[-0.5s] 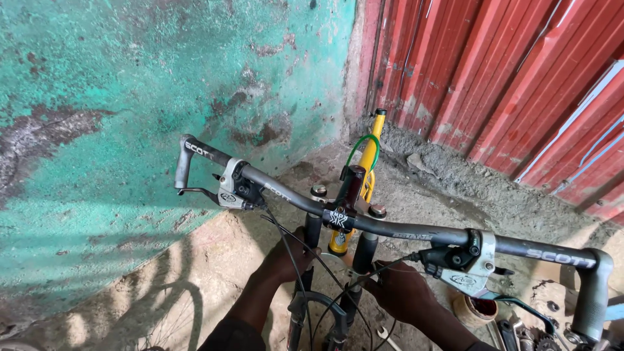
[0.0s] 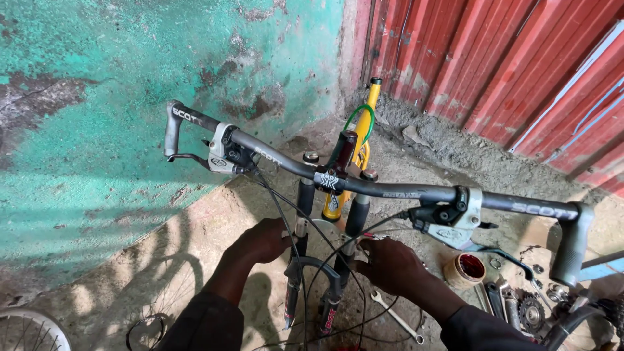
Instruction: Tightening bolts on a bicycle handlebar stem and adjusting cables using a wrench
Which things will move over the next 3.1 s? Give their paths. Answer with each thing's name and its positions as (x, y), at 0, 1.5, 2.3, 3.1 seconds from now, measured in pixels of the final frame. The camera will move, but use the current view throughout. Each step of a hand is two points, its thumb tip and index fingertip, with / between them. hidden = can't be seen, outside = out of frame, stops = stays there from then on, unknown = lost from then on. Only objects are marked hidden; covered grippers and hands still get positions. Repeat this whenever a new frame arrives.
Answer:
black bicycle cable with steel inner wire: (346, 268) (349, 321) (373, 343) outside
left hand: (298, 235)/(289, 235) (266, 200)/(283, 212) (297, 217)/(294, 216) (330, 267)/(321, 264)
right hand: (349, 263)/(357, 248) (377, 275)/(380, 274) (421, 283)/(405, 272) outside

